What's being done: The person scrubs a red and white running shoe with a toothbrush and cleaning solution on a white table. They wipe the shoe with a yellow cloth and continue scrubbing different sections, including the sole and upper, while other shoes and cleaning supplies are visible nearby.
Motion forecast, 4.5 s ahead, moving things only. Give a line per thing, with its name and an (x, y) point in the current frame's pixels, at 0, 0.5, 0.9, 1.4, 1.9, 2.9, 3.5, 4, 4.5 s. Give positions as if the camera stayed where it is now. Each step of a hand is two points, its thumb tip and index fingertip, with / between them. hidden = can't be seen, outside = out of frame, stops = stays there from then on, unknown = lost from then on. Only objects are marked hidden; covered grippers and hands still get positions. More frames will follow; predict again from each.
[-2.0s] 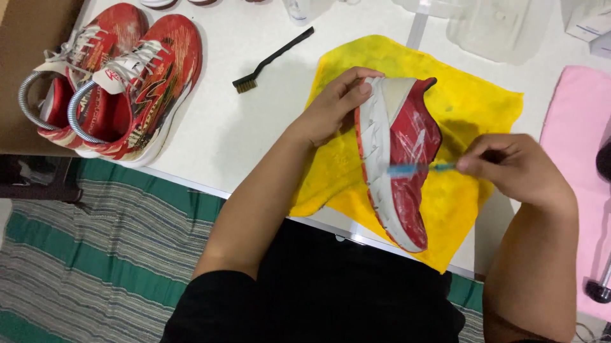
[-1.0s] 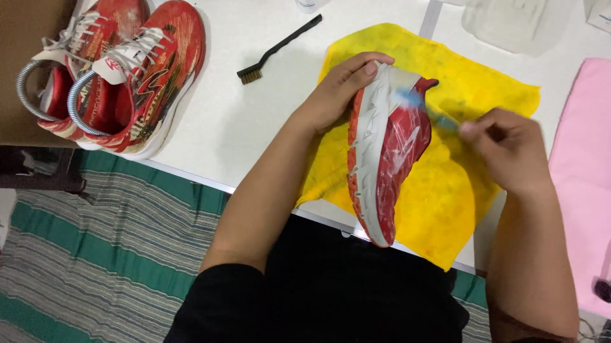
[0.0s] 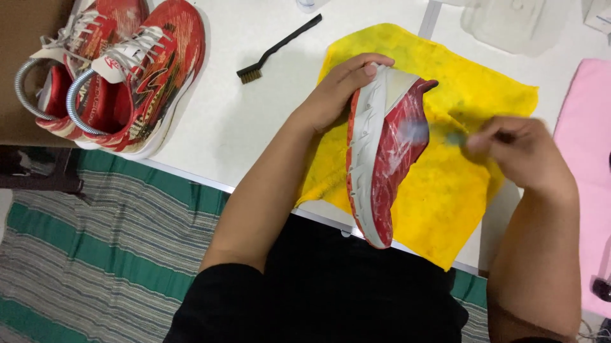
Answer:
red and white running shoe: (386, 151) (385, 151) (387, 151) (387, 152) (386, 152) (371, 152) (381, 153) (387, 154) (386, 156)
blue toothbrush: (456, 138) (437, 159) (453, 121) (491, 124) (448, 156) (447, 129) (441, 143) (454, 126) (452, 140)
left hand: (375, 66)/(393, 69) (377, 68)/(393, 68) (379, 69)/(395, 69) (379, 71)/(395, 70) (377, 70)/(394, 71) (357, 64)/(388, 67) (370, 68)/(392, 71) (381, 74)/(395, 72) (380, 77)/(394, 76)
right hand: (468, 142)/(470, 145) (453, 160)/(457, 163) (470, 123)/(479, 135) (546, 114)/(545, 101) (477, 123)/(474, 137) (490, 104)/(477, 112) (479, 113)/(470, 124) (497, 102)/(491, 116) (492, 112)/(485, 124)

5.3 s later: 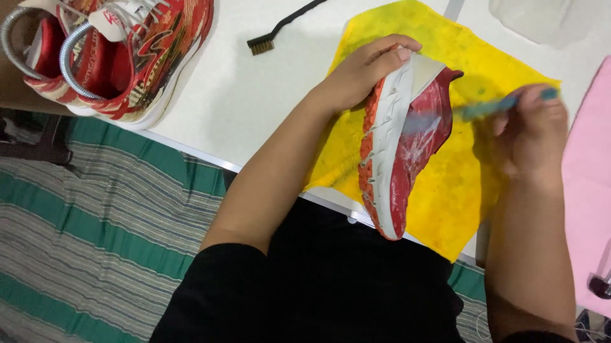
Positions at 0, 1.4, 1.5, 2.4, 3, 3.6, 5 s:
blue toothbrush: (480, 110) (478, 115) (484, 109) (498, 83) (491, 109) (504, 97) (496, 113)
right hand: (532, 92)/(518, 105) (524, 93)/(508, 117) (536, 88)/(520, 106) (542, 74)/(535, 89) (534, 80)/(532, 104) (551, 72)/(539, 88) (533, 80)/(529, 100)

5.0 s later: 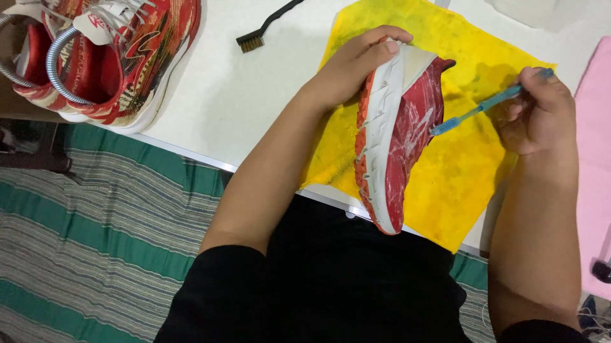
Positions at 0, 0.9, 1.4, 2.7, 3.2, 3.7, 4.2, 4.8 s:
blue toothbrush: (490, 102) (500, 88) (500, 75) (484, 80) (477, 88) (567, 19) (571, 12) outside
right hand: (526, 67)/(523, 88) (541, 60)/(537, 80) (554, 54)/(538, 69) (525, 60)/(525, 80) (515, 66)/(520, 89) (594, 55)/(598, 52) (569, 48)/(584, 28) (544, 109)/(564, 108)

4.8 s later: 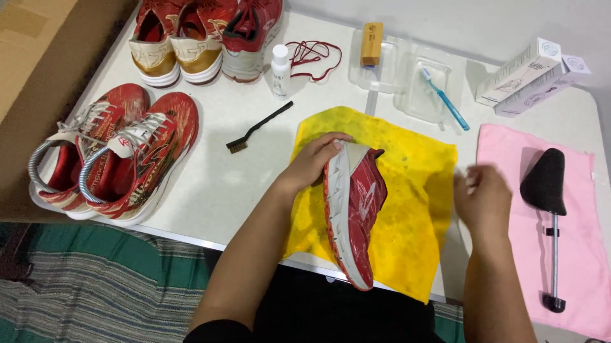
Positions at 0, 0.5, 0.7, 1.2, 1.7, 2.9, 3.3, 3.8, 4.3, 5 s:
red and white running shoe: (353, 210) (351, 211) (354, 210) (350, 225) (348, 231) (345, 192) (327, 180) (341, 190) (329, 177) (332, 189)
yellow cloth: (382, 202) (380, 205) (382, 206) (360, 165) (366, 196) (388, 202) (356, 194) (368, 205) (364, 197) (359, 208)
left hand: (339, 145)/(352, 138) (338, 146)/(350, 138) (339, 146)/(351, 138) (342, 149)/(351, 144) (338, 152)/(350, 148) (309, 139)/(324, 125) (311, 134)/(323, 125) stops
right hand: (458, 176)/(470, 174) (434, 192)/(437, 195) (423, 168)/(426, 164) (365, 193)/(358, 166) (396, 248)/(378, 226) (455, 213)/(441, 191) (350, 217)/(336, 210) (375, 258)/(376, 260) (353, 229)/(344, 210) (414, 256)/(404, 245)

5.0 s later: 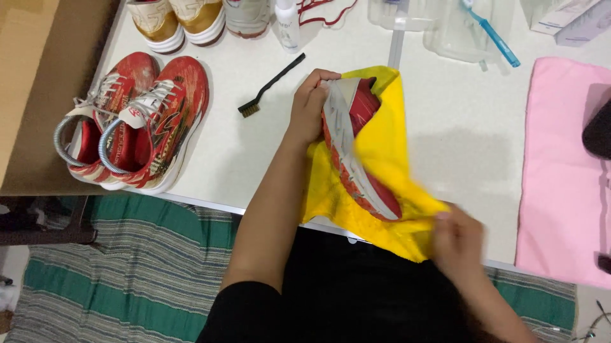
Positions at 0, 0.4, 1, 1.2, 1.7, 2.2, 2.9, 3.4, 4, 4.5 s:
red and white running shoe: (350, 148) (358, 148) (357, 148) (350, 142) (328, 129) (359, 140) (364, 142) (364, 142) (371, 142) (372, 141)
blue toothbrush: (490, 31) (490, 31) (490, 31) (490, 31) (490, 31) (490, 31) (490, 31) (490, 31) (498, 24) (536, 21)
yellow cloth: (380, 167) (400, 170) (405, 154) (404, 153) (404, 153) (408, 160) stops
left hand: (323, 87)/(339, 79) (324, 89)/(340, 84) (321, 91)/(338, 83) (313, 89)/(331, 77) (288, 81)/(306, 63) (317, 87)/(332, 70) (326, 89)/(343, 74) (328, 87)/(346, 73) (337, 83)/(346, 74) (339, 79)/(348, 71)
right hand: (443, 216)/(433, 205) (502, 216)/(514, 205) (472, 117)/(485, 101) (460, 140)/(480, 117) (452, 249)/(455, 239) (470, 252)/(482, 262) (478, 248)/(489, 255) (543, 184)/(549, 178) (532, 44)/(528, 53) (578, 39)/(579, 26)

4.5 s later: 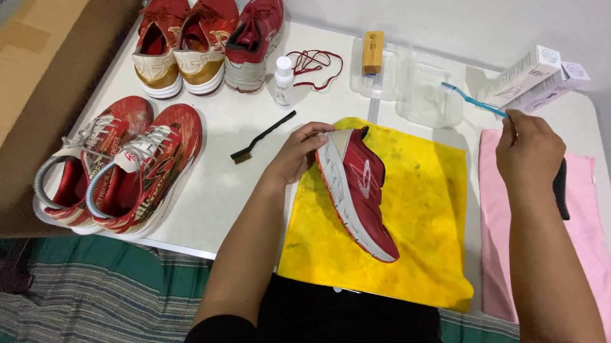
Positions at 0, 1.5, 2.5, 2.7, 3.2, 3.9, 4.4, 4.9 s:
blue toothbrush: (479, 104) (456, 117) (476, 116) (476, 114) (434, 94) (409, 86) (425, 85) (408, 61)
right hand: (509, 120)/(509, 111) (474, 135)/(475, 129) (494, 135)/(494, 132) (495, 135)/(495, 131) (451, 106)/(450, 102) (444, 90)/(437, 87) (473, 79)/(460, 75) (431, 69)/(421, 60)

